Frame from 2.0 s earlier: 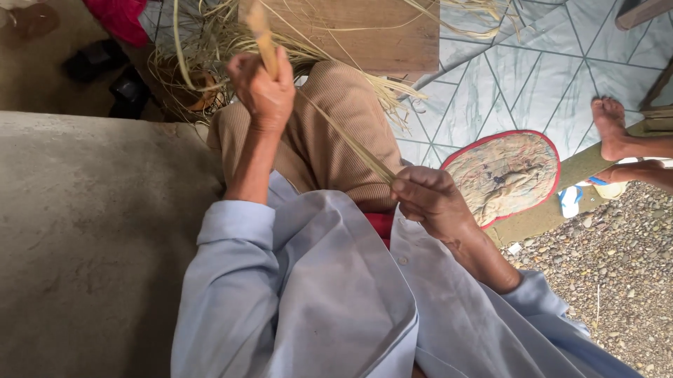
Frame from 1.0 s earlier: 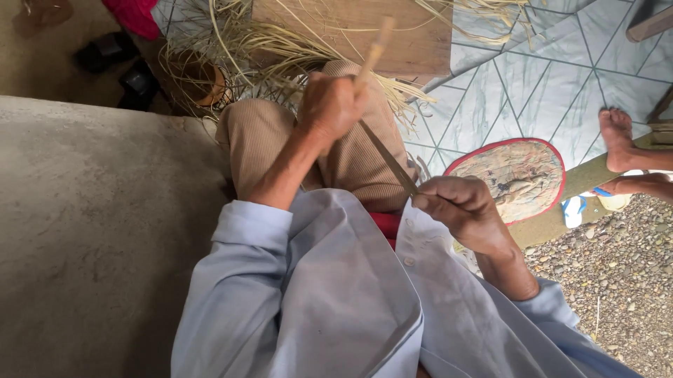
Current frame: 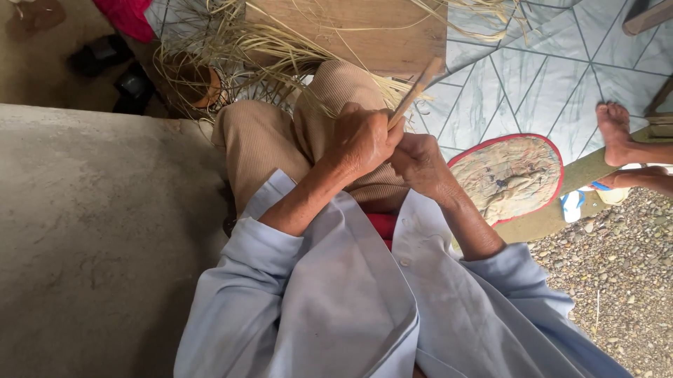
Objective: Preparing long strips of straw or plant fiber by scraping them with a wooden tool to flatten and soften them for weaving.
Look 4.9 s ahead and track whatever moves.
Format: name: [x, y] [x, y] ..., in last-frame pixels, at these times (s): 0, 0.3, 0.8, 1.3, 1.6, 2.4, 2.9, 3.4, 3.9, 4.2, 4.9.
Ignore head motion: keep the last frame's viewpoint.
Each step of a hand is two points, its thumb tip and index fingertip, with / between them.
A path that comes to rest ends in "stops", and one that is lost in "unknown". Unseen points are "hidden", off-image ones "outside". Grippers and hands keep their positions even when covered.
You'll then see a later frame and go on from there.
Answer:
flat wooden scraping stick: [397, 116] [369, 90] [284, 52] [376, 136] [305, 67] [405, 135] [298, 61] [395, 167] [307, 61] [260, 41] [386, 106]
small bunch of straw strips: [352, 124] [373, 137] [344, 127] [347, 128] [355, 131] [325, 125] [350, 136] [346, 120] [361, 129] [325, 117] [382, 149]
left hand: [402, 125]/[380, 135] [380, 106]/[363, 112] [305, 59]/[292, 83] [382, 121]/[385, 142] [317, 56]/[317, 81] [406, 142]/[390, 152] [310, 72]/[297, 87] [418, 158]/[424, 140] [318, 52]/[321, 75] [275, 31]/[275, 55] [397, 120]/[381, 126]
right hand: [382, 146]/[388, 164] [394, 162]/[396, 185] [422, 185]/[420, 196] [397, 156]/[405, 169] [398, 177]/[402, 199] [391, 178]/[396, 195] [429, 198]/[428, 213] [416, 163]/[427, 171] [410, 182]/[407, 196] [412, 194]/[417, 208] [402, 179]/[408, 200]

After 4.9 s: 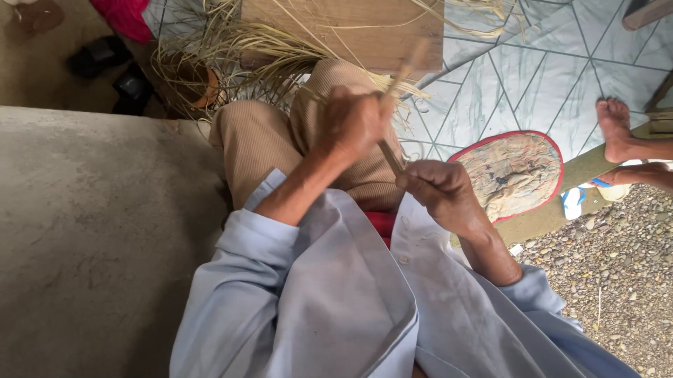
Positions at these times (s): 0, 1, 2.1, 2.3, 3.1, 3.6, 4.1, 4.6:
flat wooden scraping stick: [385, 102] [397, 120] [338, 128] [386, 175] [309, 55] [386, 112] [307, 53] [381, 137]
small bunch of straw strips: [381, 145] [334, 118] [381, 138] [347, 116] [353, 128] [381, 155] [358, 126] [343, 119]
left hand: [395, 116]/[380, 122] [407, 124]/[386, 134] [367, 119]/[360, 123] [405, 153]/[397, 160] [321, 46]/[319, 66] [391, 126]/[376, 130] [329, 55]/[312, 75] [402, 132]/[392, 126]
right hand: [401, 175]/[406, 196] [388, 151]/[393, 160] [399, 165]/[395, 173] [398, 159]/[412, 175] [399, 181]/[405, 197] [393, 172]/[392, 183] [422, 178]/[416, 186] [403, 159]/[400, 168]

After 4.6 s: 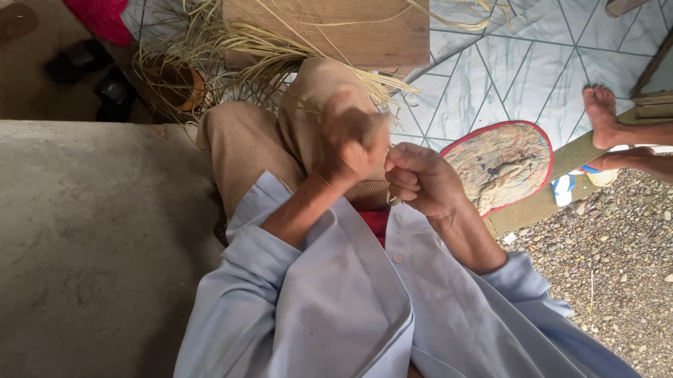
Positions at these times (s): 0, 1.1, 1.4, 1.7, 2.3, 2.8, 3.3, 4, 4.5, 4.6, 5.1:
flat wooden scraping stick: [370, 134] [408, 148] [360, 94] [286, 48] [406, 127] [341, 100] [378, 116] [285, 42] [308, 94] [318, 109] [340, 81]
small bunch of straw strips: [331, 118] [330, 121] [368, 150] [337, 127] [329, 120] [358, 132] [301, 110] [346, 128] [376, 99] [379, 103] [372, 129]
left hand: [392, 129]/[381, 123] [415, 152]/[393, 160] [365, 102]/[355, 115] [296, 56]/[284, 72] [414, 134]/[393, 148] [354, 103]/[341, 115] [383, 120]/[367, 129] [297, 35]/[286, 57] [335, 90]/[335, 88] [352, 105]/[350, 107] [360, 81]/[352, 89]
right hand: [394, 156]/[391, 165] [384, 173]/[389, 183] [395, 181]/[401, 192] [407, 191]/[406, 198] [395, 164]/[399, 179] [401, 160]/[415, 125] [368, 149]/[374, 161] [414, 186]/[414, 207] [418, 147]/[410, 157] [414, 148]/[406, 157] [391, 157]/[386, 174]

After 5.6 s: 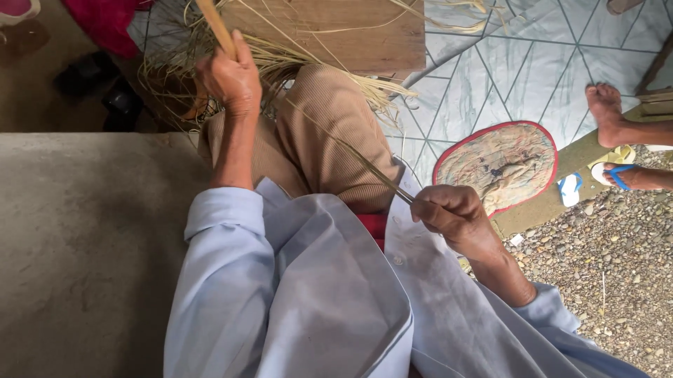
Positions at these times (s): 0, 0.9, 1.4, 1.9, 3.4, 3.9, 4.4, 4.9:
flat wooden scraping stick: [228, 47] [340, 76] [250, 50] [361, 146] [342, 94] [255, 57] [351, 131] [225, 72]
small bunch of straw strips: [336, 141] [361, 142] [362, 131] [454, 53] [356, 149] [346, 127] [323, 128] [357, 125]
left hand: [237, 30]/[243, 57] [349, 89]/[338, 104] [266, 46]/[260, 71] [359, 162]/[358, 172] [352, 103]/[341, 112] [274, 54]/[270, 68] [359, 122]/[351, 135] [239, 67]/[250, 91]
right hand: [415, 203]/[419, 224] [399, 184]/[401, 202] [482, 186]/[473, 180] [451, 86]/[442, 85] [377, 171]/[379, 189] [432, 174]/[430, 182] [389, 163]/[389, 173] [497, 182]/[507, 162]

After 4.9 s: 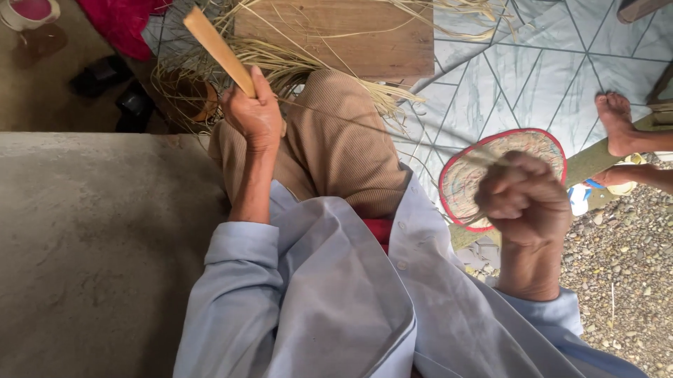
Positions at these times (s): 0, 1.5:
flat wooden scraping stick: [240, 73] [284, 116]
small bunch of straw strips: [368, 127] [338, 129]
left hand: [254, 68]/[263, 93] [316, 110]/[320, 122]
right hand: [507, 186]/[518, 166] [366, 146]/[366, 158]

